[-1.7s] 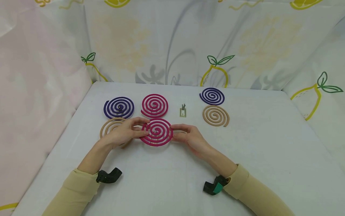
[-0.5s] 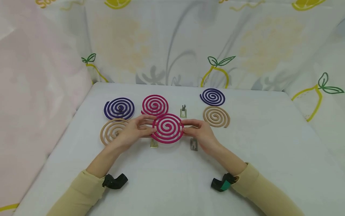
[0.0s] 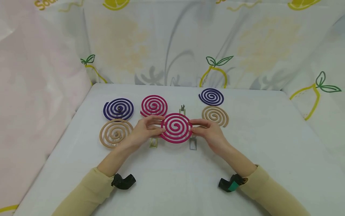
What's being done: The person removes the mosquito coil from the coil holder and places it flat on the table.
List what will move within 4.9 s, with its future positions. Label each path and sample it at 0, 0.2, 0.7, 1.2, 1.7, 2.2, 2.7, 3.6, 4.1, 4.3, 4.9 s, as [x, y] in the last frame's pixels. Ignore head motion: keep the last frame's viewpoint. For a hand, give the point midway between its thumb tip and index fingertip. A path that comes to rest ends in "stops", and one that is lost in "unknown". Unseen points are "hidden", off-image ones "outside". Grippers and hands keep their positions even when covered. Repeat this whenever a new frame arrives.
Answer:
pink mosquito coil: [176, 128] [182, 127] [195, 125] [208, 121] [214, 121] [216, 125] [218, 129] [218, 136] [219, 137] stops
left hand: [161, 125] [167, 124] [181, 121] [194, 117] [198, 117] [201, 122] [201, 124] [203, 129] stops
right hand: [188, 125] [193, 124] [206, 121] [218, 118] [224, 116] [226, 120] [225, 124] [226, 129] stops

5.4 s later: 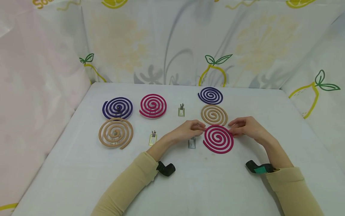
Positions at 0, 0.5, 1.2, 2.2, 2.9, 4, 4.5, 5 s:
left hand: [202, 130] [202, 130] [197, 125] [142, 95] [135, 96] [137, 101] stops
right hand: [227, 128] [226, 128] [224, 117] [176, 89] [167, 95] [162, 105] stops

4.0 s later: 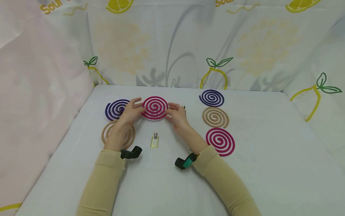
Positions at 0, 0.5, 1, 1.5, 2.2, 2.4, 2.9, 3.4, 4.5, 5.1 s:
pink mosquito coil: [155, 108] [155, 107] [155, 106] [157, 102] [160, 98] [162, 97] [165, 97] [173, 95] [203, 95] [216, 92]
left hand: [139, 103] [140, 103] [140, 103] [141, 99] [144, 96] [146, 95] [149, 95] [159, 94] [191, 93] [203, 91]
right hand: [163, 107] [164, 106] [164, 105] [167, 101] [169, 97] [171, 96] [174, 95] [182, 93] [214, 94] [226, 90]

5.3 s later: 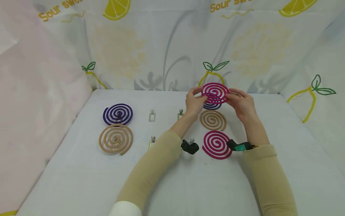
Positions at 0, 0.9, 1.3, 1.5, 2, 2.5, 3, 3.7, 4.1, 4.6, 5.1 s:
pink mosquito coil: [215, 93] [225, 92] [231, 91] [233, 92] [234, 96] [235, 101] stops
left hand: [202, 92] [213, 93] [217, 93] [219, 92] [220, 97] [221, 103] [223, 107] [227, 106] [227, 107] [232, 108] [210, 109]
right hand: [225, 91] [236, 90] [242, 89] [244, 89] [245, 93] [247, 99] [247, 102] [247, 101] [245, 101] [245, 100] [243, 95]

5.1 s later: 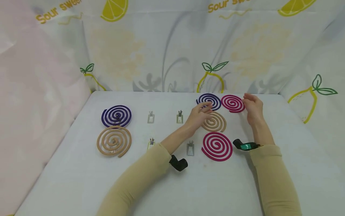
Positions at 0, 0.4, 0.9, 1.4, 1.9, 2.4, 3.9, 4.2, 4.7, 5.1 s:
left hand: [209, 110] [195, 113] [177, 116] [155, 121] [135, 125] [118, 123] [98, 136] stops
right hand: [242, 95] [238, 94] [227, 89] [206, 94] [193, 100] [163, 109] [123, 142] stops

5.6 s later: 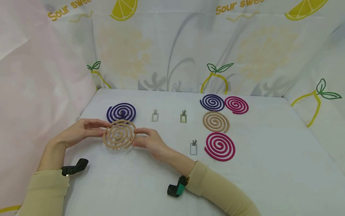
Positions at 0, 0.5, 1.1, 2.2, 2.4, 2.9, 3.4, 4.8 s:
tan mosquito coil: [120, 134] [125, 131] [133, 123] [141, 118] [148, 120] [166, 123] [182, 124] [217, 116]
left hand: [103, 130] [107, 128] [116, 122] [124, 117] [132, 119] [151, 122] [167, 122] [202, 112]
right hand: [130, 136] [135, 132] [142, 122] [151, 115] [158, 116] [175, 120] [192, 120] [228, 110]

